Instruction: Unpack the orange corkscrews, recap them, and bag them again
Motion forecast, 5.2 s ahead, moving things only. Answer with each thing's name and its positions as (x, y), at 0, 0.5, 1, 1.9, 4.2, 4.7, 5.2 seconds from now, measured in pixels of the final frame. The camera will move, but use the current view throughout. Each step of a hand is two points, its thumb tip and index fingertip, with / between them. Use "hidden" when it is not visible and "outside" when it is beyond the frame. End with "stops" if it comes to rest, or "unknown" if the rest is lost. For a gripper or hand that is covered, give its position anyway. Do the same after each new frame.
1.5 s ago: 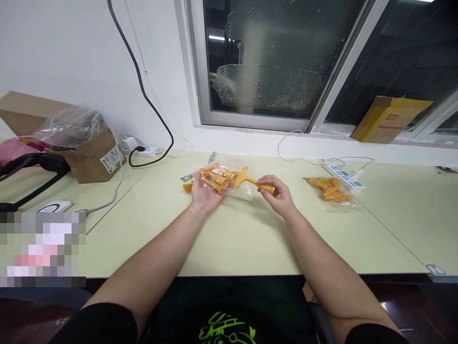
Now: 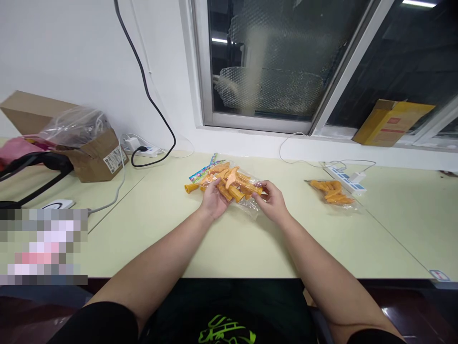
clear bag filled with orange corkscrews: (229, 183) (229, 184) (227, 183) (225, 177) (311, 181) stops
orange T-handle corkscrew: (245, 184) (246, 183) (259, 183) (258, 192) (259, 194) stops
left hand: (221, 179)/(229, 175) (220, 178)/(229, 174) (219, 177)/(227, 173) (215, 176)/(225, 169) (217, 180)/(220, 178) (215, 169)/(209, 159) (215, 168)/(209, 167)
right hand: (253, 194)/(256, 188) (256, 191)/(258, 187) (268, 184)/(272, 183) (260, 197)/(264, 194) (306, 187)/(308, 186) (267, 194)/(266, 187) (265, 203)/(263, 198)

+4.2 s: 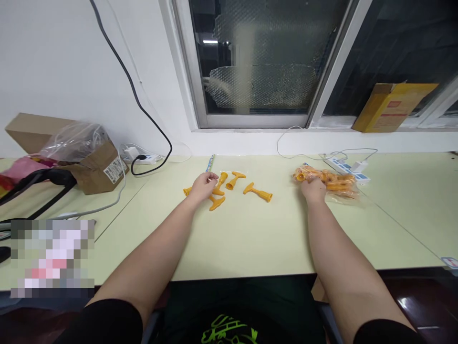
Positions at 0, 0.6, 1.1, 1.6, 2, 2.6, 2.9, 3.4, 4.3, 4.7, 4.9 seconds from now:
clear plastic bag with blue header: (230, 164) (230, 164) (230, 164) (223, 152) (216, 140) (227, 156) (245, 185) (244, 191) (234, 179) (236, 182) (241, 180)
orange T-handle corkscrew: (258, 192) (256, 192) (257, 193) (257, 192) (259, 193) (267, 179) (269, 176) (274, 185) (261, 185) stops
left hand: (215, 181)/(218, 179) (214, 171)/(207, 161) (214, 170)/(208, 169) unknown
right hand: (306, 181)/(309, 180) (266, 191)/(265, 184) (265, 200)/(262, 195) (264, 201)/(262, 196) (263, 202)/(263, 199) (266, 181)/(266, 184) (266, 182)/(268, 183) (274, 190)/(278, 190) (271, 180)/(275, 174) (264, 184)/(270, 180) (274, 177)/(278, 175)

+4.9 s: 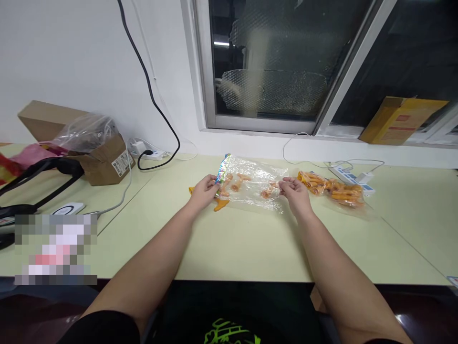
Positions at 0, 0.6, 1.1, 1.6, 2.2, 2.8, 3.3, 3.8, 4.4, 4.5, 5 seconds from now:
clear plastic bag with blue header: (250, 183) (262, 175) (235, 205) (221, 211) (222, 212) (222, 212) (222, 212) (222, 212) (223, 205) (223, 202) (224, 199)
orange T-handle corkscrew: (270, 191) (270, 191) (270, 191) (270, 191) (269, 191) (269, 186) (259, 182) (263, 181) (276, 176) (275, 176) (273, 179)
orange T-handle corkscrew: (240, 183) (240, 183) (240, 183) (240, 183) (240, 183) (242, 179) (251, 180) (255, 182) (269, 181) stops
orange T-handle corkscrew: (219, 202) (217, 194) (210, 190) (202, 185) stops
left hand: (223, 185)/(220, 183) (219, 197)/(225, 192) (207, 179)/(209, 176) (242, 200)/(247, 195) (238, 194)/(242, 185) (241, 191)/(243, 187) (251, 196)/(252, 193) (251, 209)/(254, 197) (238, 220)/(242, 214) (234, 218)/(242, 213) (234, 214)/(243, 208)
right hand: (280, 182)/(285, 180) (283, 183)/(287, 174) (260, 205)/(256, 193) (243, 220)/(242, 206) (265, 191)/(266, 181) (266, 188)/(272, 190) (255, 188)/(255, 183) (259, 188)/(260, 183) (276, 189)/(273, 178) (275, 190)/(270, 179) (273, 192)/(270, 180)

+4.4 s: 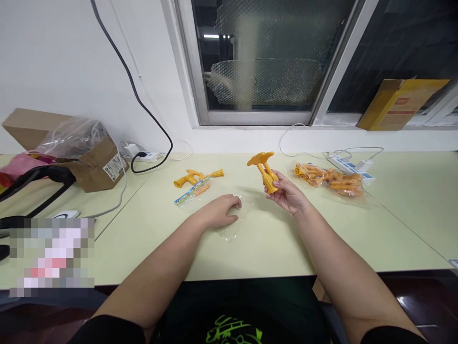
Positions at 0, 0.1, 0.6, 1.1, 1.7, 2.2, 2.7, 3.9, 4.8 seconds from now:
clear plastic bag with blue header: (218, 204) (218, 201) (219, 198) (216, 191) (217, 190) (227, 188) (239, 176) (247, 189) (246, 188)
orange T-handle corkscrew: (269, 170) (268, 171) (267, 173) (256, 194) (242, 199) (247, 194) (246, 183) (255, 185) (253, 185)
orange T-handle corkscrew: (264, 176) (262, 177) (261, 178) (250, 199) (240, 203) (243, 199) (243, 184) (249, 187) (245, 186)
left hand: (235, 217)/(240, 211) (231, 216)/(239, 210) (231, 211)/(241, 205) (228, 192)/(229, 183) (234, 192)/(237, 189) (239, 194)/(241, 189) (250, 204)/(244, 178) (245, 204)/(253, 194) (207, 185)/(210, 181)
right hand: (272, 184)/(268, 173) (270, 185)/(266, 174) (269, 187)/(265, 175) (261, 207)/(260, 194) (247, 208)/(236, 199) (245, 197)/(247, 184) (248, 185)/(246, 180) (254, 191)/(255, 180) (267, 189)/(265, 190)

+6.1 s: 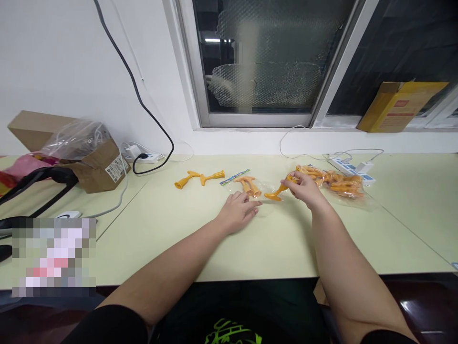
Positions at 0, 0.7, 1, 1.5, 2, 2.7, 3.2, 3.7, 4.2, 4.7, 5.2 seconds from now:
clear plastic bag with blue header: (246, 190) (246, 188) (247, 188) (237, 190) (238, 191) (236, 192) (241, 191) (238, 189) (236, 190) (236, 188) (232, 193)
orange T-handle corkscrew: (213, 177) (213, 177) (213, 177) (213, 177) (213, 177) (210, 182) (236, 186) (264, 199) (263, 199) (253, 191) (241, 191)
orange T-handle corkscrew: (282, 188) (259, 190) (254, 192) (243, 191) (242, 192) hidden hidden hidden hidden hidden hidden
left hand: (256, 210)/(262, 204) (252, 206)/(249, 195) (240, 198)/(244, 187) (256, 211)/(261, 207) (207, 189)/(209, 176) (214, 193)/(210, 187) (217, 185)/(225, 188) (242, 203)/(246, 191) (246, 207)/(245, 206) (236, 200)/(243, 192) (246, 213)/(260, 209)
right hand: (281, 180)/(288, 181) (260, 196)/(265, 191) (256, 200)/(262, 195) (254, 202)/(248, 187) (252, 203)/(247, 191) (259, 197)/(253, 197) (261, 189)/(257, 175) (281, 194)/(271, 197) (275, 205)/(265, 200) (261, 199)/(253, 191) (248, 204)/(244, 189)

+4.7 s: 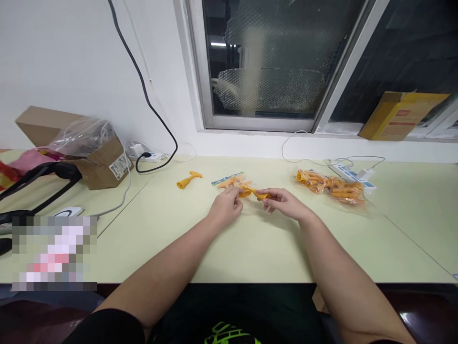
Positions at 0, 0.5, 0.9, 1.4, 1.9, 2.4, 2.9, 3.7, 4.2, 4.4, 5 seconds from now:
clear plastic bag with blue header: (238, 190) (234, 195) (238, 200) (235, 196) (243, 198) (237, 196) (238, 197) (238, 197) stops
orange T-handle corkscrew: (256, 194) (243, 193) (245, 199) hidden hidden hidden hidden hidden hidden hidden hidden
orange T-handle corkscrew: (188, 180) (188, 180) (188, 180) (191, 179) (251, 194) (255, 189) (284, 179) (265, 199) (263, 198) (258, 199) (251, 199)
left hand: (237, 202)/(244, 195) (247, 216)/(261, 212) (241, 202)/(246, 193) (188, 186)/(190, 185) (237, 200)/(239, 202) (241, 199)/(244, 201) (236, 196)/(238, 189) (225, 191)/(225, 188) stops
right hand: (262, 202)/(255, 193) (249, 207)/(245, 191) (255, 196)/(257, 193) (255, 200)/(256, 187) (263, 190)/(259, 181) (256, 203)/(251, 190) (282, 180)/(280, 183) (266, 202)/(262, 198) (262, 201)/(261, 197) (258, 203)/(256, 198) (257, 207)/(250, 194)

